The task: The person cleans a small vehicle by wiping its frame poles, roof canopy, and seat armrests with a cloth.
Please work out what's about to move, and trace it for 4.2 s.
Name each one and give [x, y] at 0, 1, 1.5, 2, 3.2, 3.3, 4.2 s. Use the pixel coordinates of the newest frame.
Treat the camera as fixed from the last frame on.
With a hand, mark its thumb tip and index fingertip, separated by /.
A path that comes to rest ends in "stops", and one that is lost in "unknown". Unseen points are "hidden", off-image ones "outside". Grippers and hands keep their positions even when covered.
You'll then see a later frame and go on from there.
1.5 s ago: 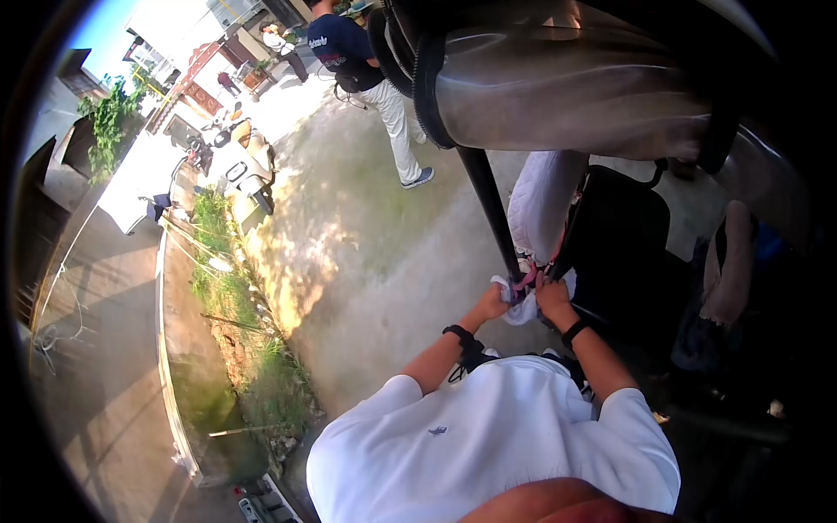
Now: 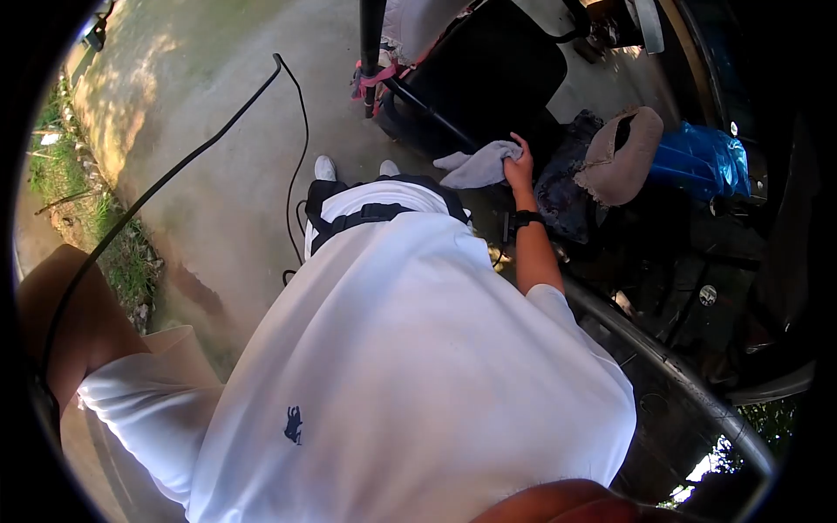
light grey cleaning cloth: [480, 165] [465, 150] [445, 127] [442, 125] [362, 29] [350, 47] outside
right hand: [504, 153]/[508, 133] [489, 142]/[494, 126] [460, 112]/[467, 98] [460, 107]/[469, 94] [379, 4]/outside [365, 24]/outside outside

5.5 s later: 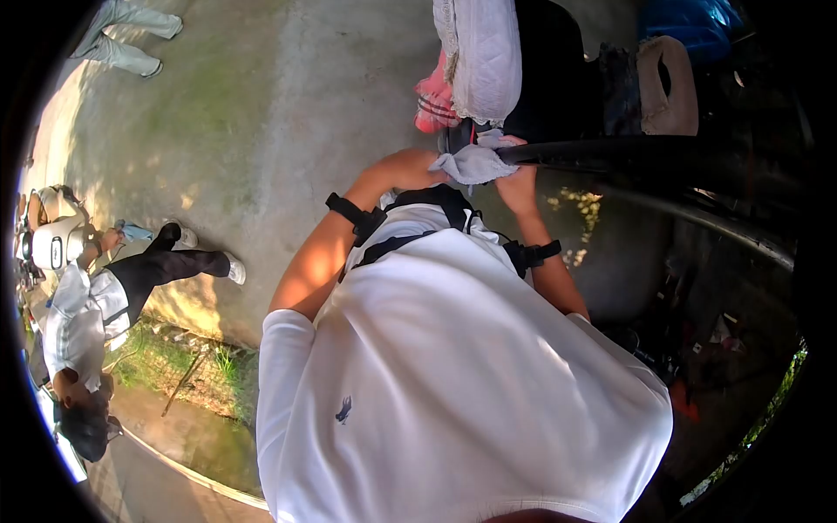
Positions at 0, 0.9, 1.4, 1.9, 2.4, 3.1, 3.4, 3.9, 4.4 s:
light grey cleaning cloth: [476, 161] [555, 124] [516, 133] [515, 157] [619, 198] [501, 173] [509, 143] [531, 157] [520, 172]
left hand: [446, 182]/[442, 172] [548, 190]/[552, 108] [510, 177]/[514, 125] [510, 164]/[525, 139] [663, 182]/[681, 116] [516, 176]/[530, 140] [517, 178]/[522, 136] [528, 173]/[557, 112] [488, 163]/[522, 117]
right hand: [485, 163]/[499, 137] [516, 143]/[557, 118] [489, 163]/[518, 133] [504, 184]/[556, 152] [604, 286]/[700, 337] [561, 435]/[618, 506] [545, 314]/[583, 332] [516, 195]/[540, 182] [533, 197]/[526, 184]

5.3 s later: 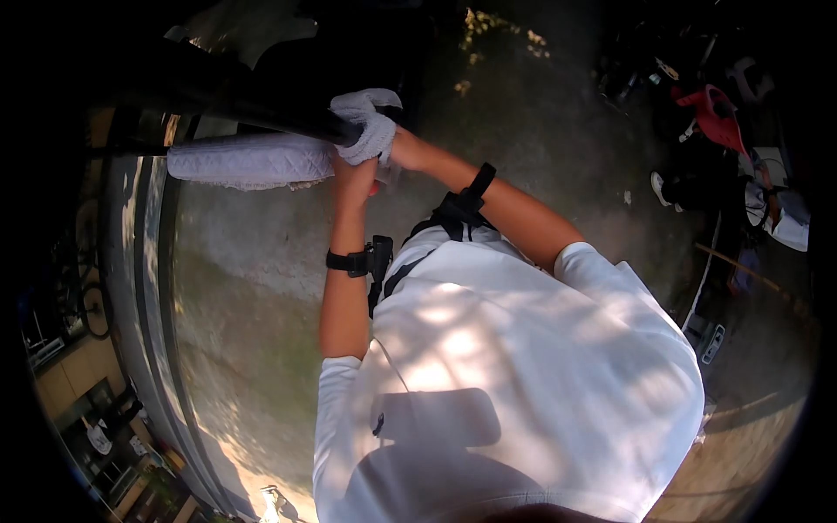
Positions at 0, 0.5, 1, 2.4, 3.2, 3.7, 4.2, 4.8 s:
light grey cleaning cloth: [368, 127] [384, 137] [350, 135] [383, 130] [397, 163] [483, 100] [532, 6] outside
left hand: [376, 136]/[362, 117] [384, 152]/[382, 153] [356, 144]/[264, 108] [378, 152]/[370, 127] [383, 203]/[404, 207] [455, 111]/[450, 104] outside outside
right hand: [364, 132]/[348, 119] [391, 138]/[383, 125] [390, 148]/[376, 107] [372, 168]/[361, 141] [373, 156]/[372, 139] [494, 106]/[479, 89] [558, 36]/[556, 22] outside

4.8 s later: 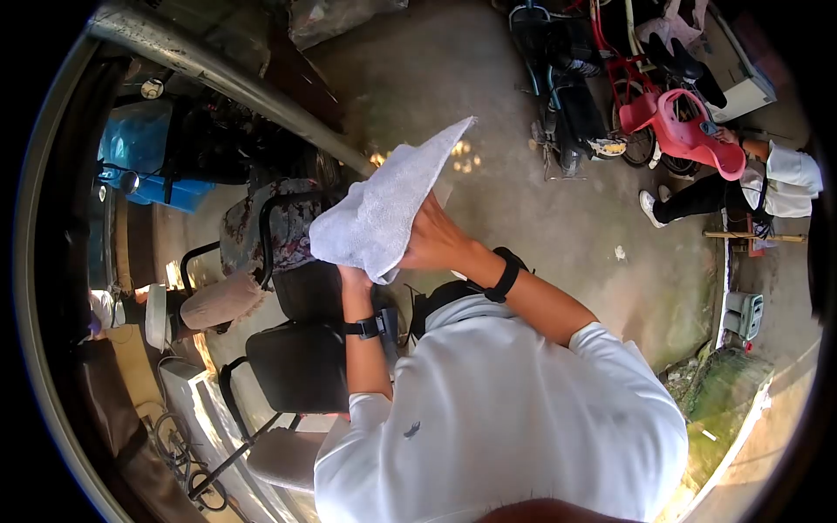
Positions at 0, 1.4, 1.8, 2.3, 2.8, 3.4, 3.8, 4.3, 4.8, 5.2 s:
light grey cleaning cloth: [382, 207] [231, 73] [214, 67] [222, 76] [227, 83] [259, 102] [219, 75] [213, 71] [236, 84] [235, 86]
left hand: [333, 234]/[352, 216] [190, 98]/[206, 88] unknown
right hand: [382, 264]/[370, 208] [259, 71]/[255, 43] [228, 86]/[235, 43] [232, 92]/[231, 57] [234, 100]/[239, 63] [267, 112]/[269, 79] [217, 89]/[220, 45] [212, 75]/[218, 33] [232, 92]/[233, 61] [236, 86]/[237, 60]

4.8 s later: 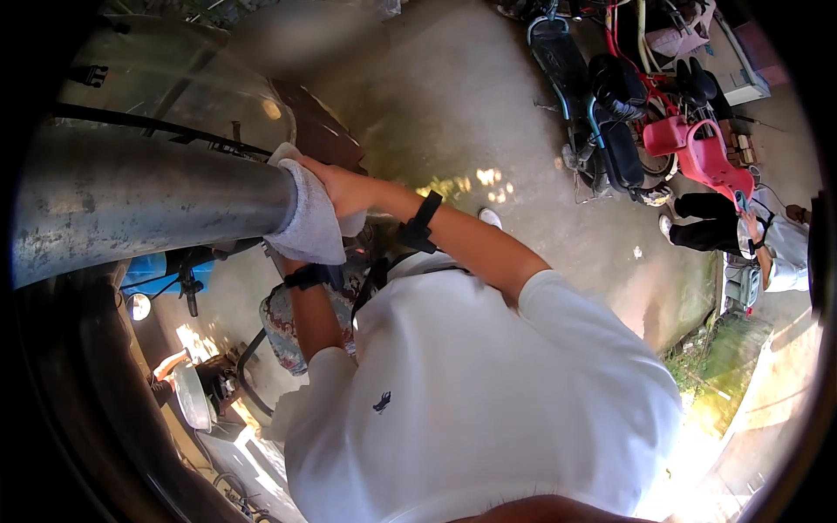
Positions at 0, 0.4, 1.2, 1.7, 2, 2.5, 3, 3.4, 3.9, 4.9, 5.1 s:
light grey cleaning cloth: [311, 213] [315, 221] [342, 225] [365, 201] [384, 210] [454, 343] [495, 433] [501, 491] outside outside outside
right hand: [311, 228]/[287, 169] [317, 219]/[297, 168] [343, 219]/[317, 182] [341, 202]/[314, 168] [362, 217]/[328, 180] [438, 331]/[402, 323] [480, 422]/[454, 434] [483, 496]/[469, 507] outside outside outside

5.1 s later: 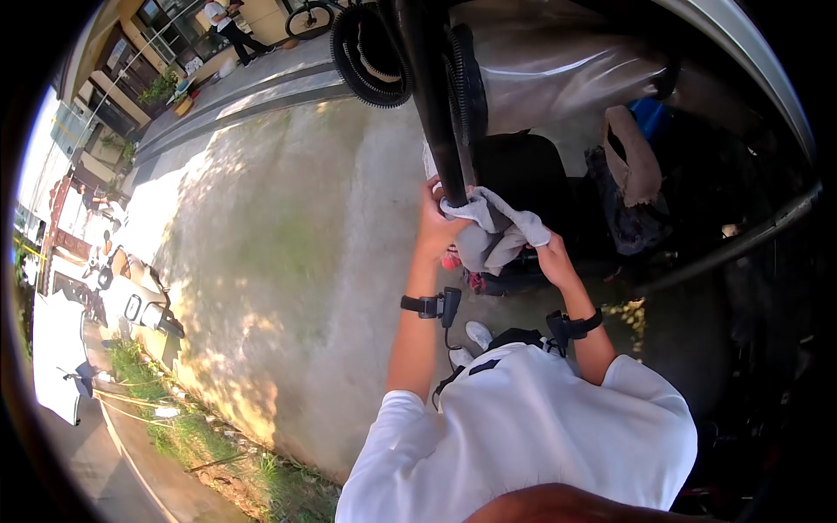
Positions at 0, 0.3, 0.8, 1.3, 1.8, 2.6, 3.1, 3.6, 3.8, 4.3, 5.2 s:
light grey cleaning cloth: [494, 222] [497, 226] [467, 212] [473, 238] [482, 202] [435, 240] [443, 255] [452, 254] [454, 261] [434, 260] [475, 267]
left hand: [475, 213]/[443, 177] [477, 225]/[465, 208] [471, 183]/[463, 172] [477, 224]/[468, 213] [482, 246]/[463, 224] [480, 246]/[480, 245] [438, 271]/[387, 237] [468, 261]/[446, 251] [456, 272]/[443, 264] [435, 264]/[409, 264] [478, 253]/[458, 237]
right hand: [532, 230]/[522, 225] [526, 224]/[512, 212] [465, 242]/[475, 195] [482, 251]/[472, 234] [499, 198]/[492, 179] [438, 221]/[431, 225] [439, 226]/[433, 241] [472, 233]/[459, 231] [468, 255]/[452, 230] [463, 254]/[456, 236] [471, 265]/[455, 246]

